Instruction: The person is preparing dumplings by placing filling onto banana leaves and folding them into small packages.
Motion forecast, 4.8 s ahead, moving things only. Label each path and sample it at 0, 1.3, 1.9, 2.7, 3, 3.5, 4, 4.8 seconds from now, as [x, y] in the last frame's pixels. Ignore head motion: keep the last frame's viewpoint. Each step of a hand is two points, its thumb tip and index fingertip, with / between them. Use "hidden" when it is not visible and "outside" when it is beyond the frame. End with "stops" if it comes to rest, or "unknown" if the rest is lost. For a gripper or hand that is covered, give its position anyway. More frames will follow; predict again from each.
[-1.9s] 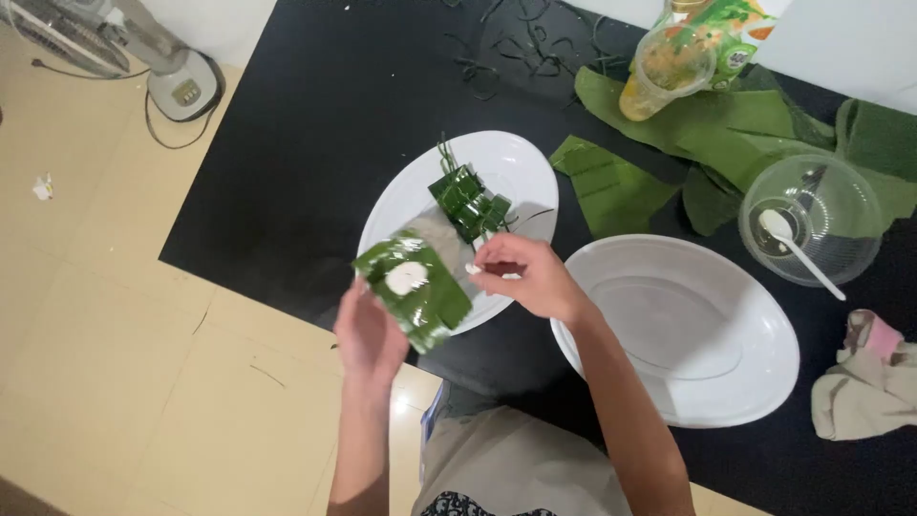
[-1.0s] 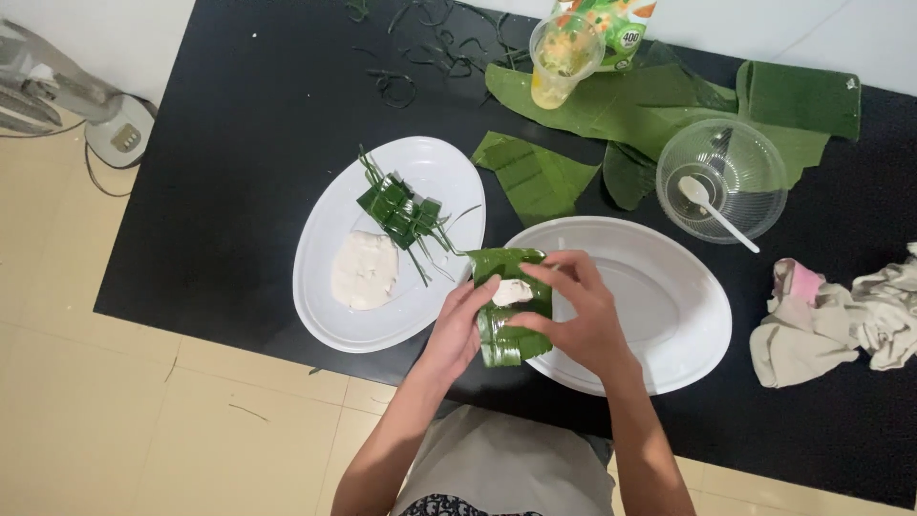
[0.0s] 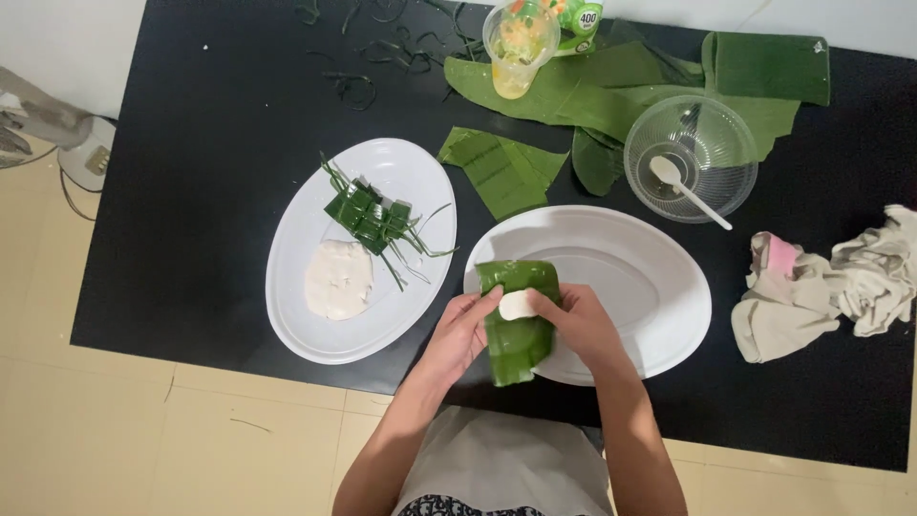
banana leaf wrapper: [517, 321] [512, 324] [479, 304] [451, 270] [435, 243] [466, 212] [496, 248] [518, 268]
small piece of white dough: [517, 304] [507, 307] [474, 282] [443, 258] [426, 230] [458, 196] [490, 231] [514, 252]
white plastic spoon: hidden hidden hidden [516, 56] [529, 34] [538, 117] [523, 248] [575, 251]
left hand: [528, 272]/[514, 311] [486, 288]/[478, 326] [486, 287]/[482, 278] [420, 248]/[408, 261] [404, 232]/[426, 214] [426, 194]/[451, 175] [444, 228]/[479, 203] [466, 247]/[507, 228]
right hand: [523, 291]/[522, 308] [507, 303]/[509, 299] [552, 67]/[581, 70] [528, 19]/[527, 37] outside/[559, 2] [627, 108]/[603, 125] [569, 298]/[555, 281] [666, 260]/[634, 255]

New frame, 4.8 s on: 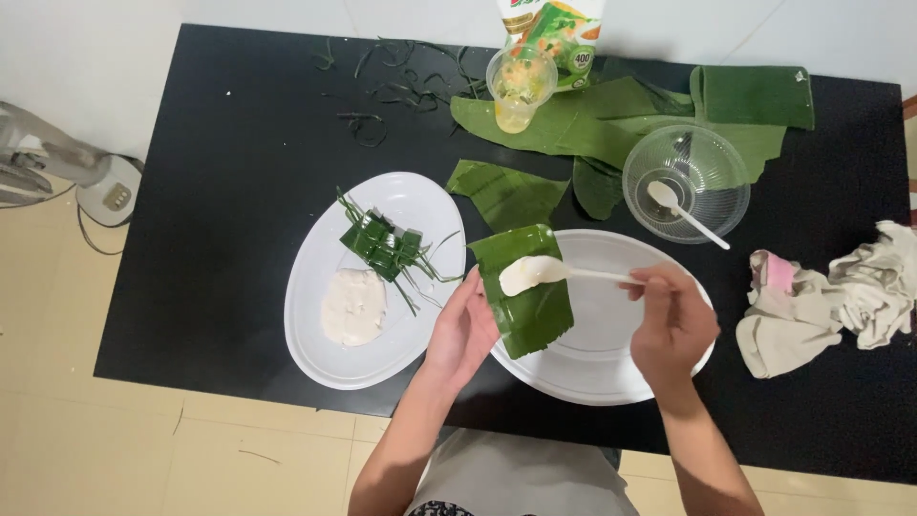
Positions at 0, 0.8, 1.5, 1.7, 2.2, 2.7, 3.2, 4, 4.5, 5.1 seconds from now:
banana leaf wrapper: [524, 291] [524, 295] [521, 294] [523, 296] [517, 291] [515, 289] [509, 286] [520, 293] [516, 293] [480, 294]
small piece of white dough: [520, 277] [520, 281] [519, 280] [521, 281] [512, 278] [509, 275] [503, 271] [517, 280] [515, 280] [474, 282]
white plastic spoon: [577, 274] [567, 299] [565, 300] [578, 284] [559, 278] [572, 288] [547, 293] [594, 275] [555, 292] [531, 73]
left hand: [474, 273]/[512, 254] [476, 279]/[511, 258] [474, 280]/[510, 260] [476, 276]/[514, 259] [470, 275]/[501, 260] [462, 292]/[485, 285] [457, 274]/[492, 256] [466, 291]/[490, 281] [460, 286]/[491, 279] [438, 278]/[436, 296]
right hand: [663, 280]/[632, 276] [625, 338]/[606, 327] [618, 346]/[600, 328] [667, 309]/[638, 305] [629, 276]/[604, 281] [644, 310]/[620, 306] [594, 332]/[578, 319] [675, 294]/[649, 291] [626, 283]/[601, 298] [544, 43]/[544, 62]

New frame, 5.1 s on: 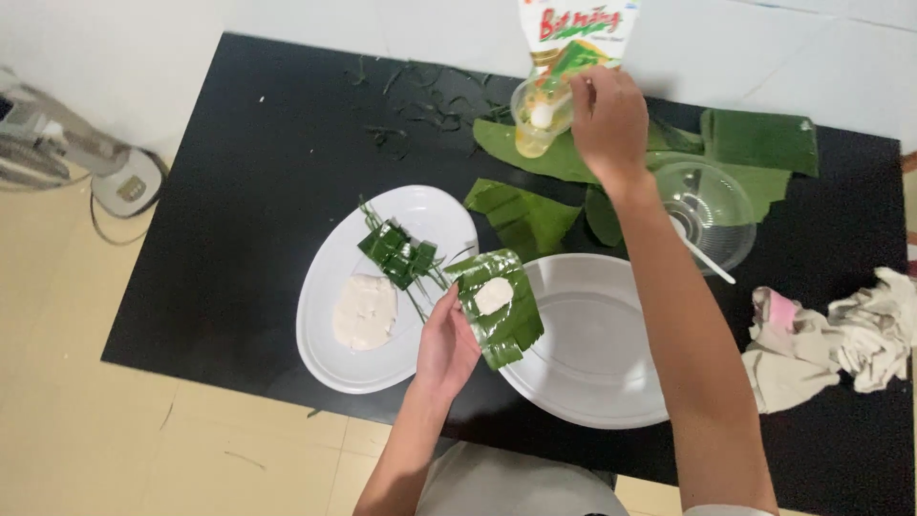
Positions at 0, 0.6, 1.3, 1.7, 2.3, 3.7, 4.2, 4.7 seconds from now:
banana leaf wrapper: [499, 307] [544, 339] [556, 351] [561, 367] [564, 361] [553, 342] [550, 359] [561, 346]
small piece of white dough: [493, 295] [544, 325] [557, 338] [563, 338] hidden hidden hidden hidden
white plastic spoon: [559, 103] [565, 124] stops
left hand: [458, 289]/[456, 305] [550, 347]/[553, 329] [556, 320]/[570, 335] [518, 314]/[534, 329] [555, 335]/[562, 316] [554, 324]/[548, 304] [567, 335]/[550, 315] [544, 315]/[545, 293]
right hand: [576, 77]/[573, 94] [557, 307]/[551, 308] [583, 327]/[575, 320] [598, 330]/[586, 323] [597, 360]/[584, 340] [558, 343]/[571, 320] [590, 337]/[593, 323] [572, 360]/[592, 298]

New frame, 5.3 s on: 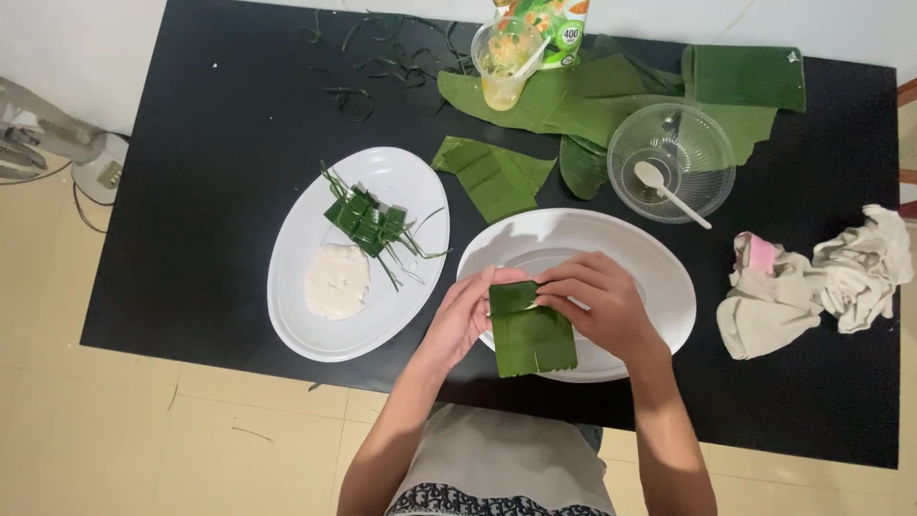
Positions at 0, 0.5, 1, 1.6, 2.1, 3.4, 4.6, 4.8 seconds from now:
banana leaf wrapper: [530, 328] [529, 334] [524, 304] [512, 296] [513, 292] [525, 292] [515, 282] [523, 284]
small piece of white dough: hidden [529, 306] [521, 294] [509, 284] [511, 284] [523, 293] [516, 304] [522, 304]
left hand: [488, 267]/[524, 271] [523, 294]/[533, 282] [496, 278]/[507, 292] [503, 237]/[496, 255] [496, 240]/[514, 246] [500, 240]/[523, 245] [492, 240]/[507, 238] [513, 239]/[492, 253]
right hand: [536, 294]/[539, 296] [545, 271]/[549, 283] [552, 299]/[525, 267] [552, 291]/[502, 272] [551, 304]/[509, 276] [595, 292]/[508, 279] [536, 301]/[535, 288] [533, 299]/[531, 302]

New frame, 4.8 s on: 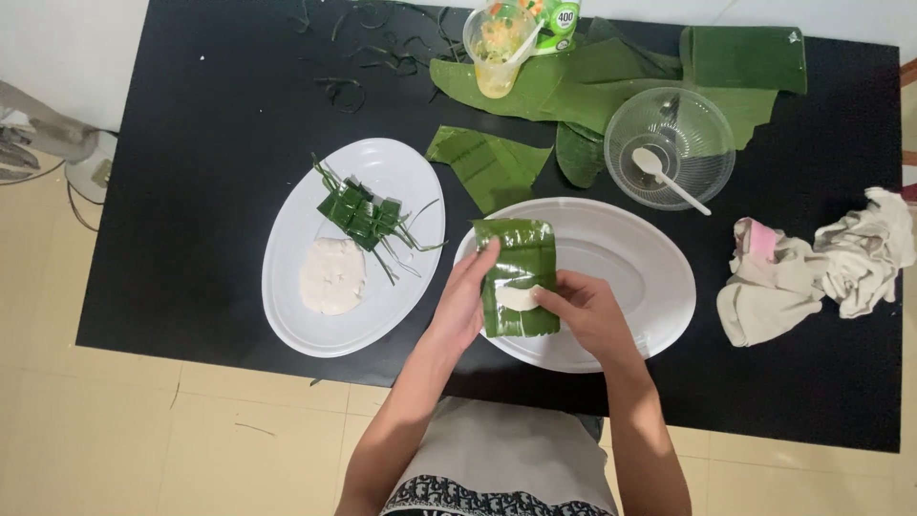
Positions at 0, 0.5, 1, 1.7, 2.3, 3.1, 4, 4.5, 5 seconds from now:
banana leaf wrapper: [517, 277] [524, 274] [521, 276] [522, 274] [539, 279] [550, 280] [541, 275] [535, 270] [529, 267]
small piece of white dough: [517, 297] [524, 291] [524, 292] [526, 287] [539, 291] [547, 303] [548, 297] [538, 291] [535, 285]
left hand: [505, 231]/[487, 245] [536, 290]/[530, 270] [531, 285]/[523, 266] [533, 274]/[527, 262] [512, 261]/[534, 255] [527, 279]/[545, 270] [538, 304]/[546, 295] [533, 305]/[535, 295] [543, 296]/[540, 285]
right hand: [528, 291]/[526, 294] [541, 285]/[540, 298] [534, 285]/[535, 296] [541, 281]/[539, 296] [552, 341]/[568, 298] [537, 317]/[536, 315] [554, 323]/[566, 309] [547, 304]/[561, 309] [549, 295]/[580, 288]

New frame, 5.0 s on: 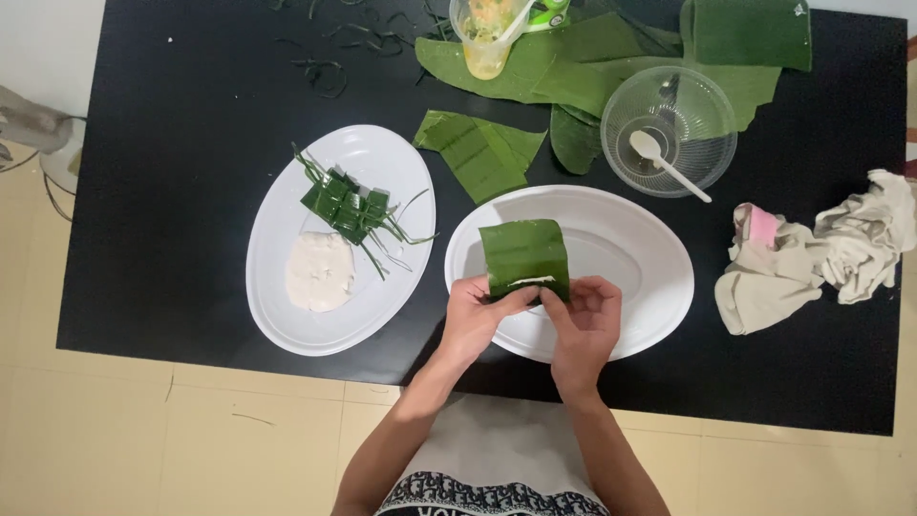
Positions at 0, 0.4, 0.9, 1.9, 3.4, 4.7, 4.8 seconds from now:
banana leaf wrapper: [526, 262] [517, 263] [522, 269] [516, 268] [517, 289] [527, 270] [543, 262]
small piece of white dough: [532, 281] [528, 280] [531, 287] [525, 285] hidden [514, 292] [528, 276]
left hand: [541, 293]/[537, 281] [537, 293]/[533, 269] [543, 296]/[540, 273] [535, 287]/[538, 268] [538, 309]/[533, 293] [534, 317]/[506, 258] [537, 309]/[507, 253]
right hand: [546, 290]/[579, 283] [550, 289]/[558, 285] [557, 288]/[560, 281] [530, 289]/[555, 261] [532, 290]/[534, 287] [527, 289]/[533, 293] [546, 286]/[551, 289]

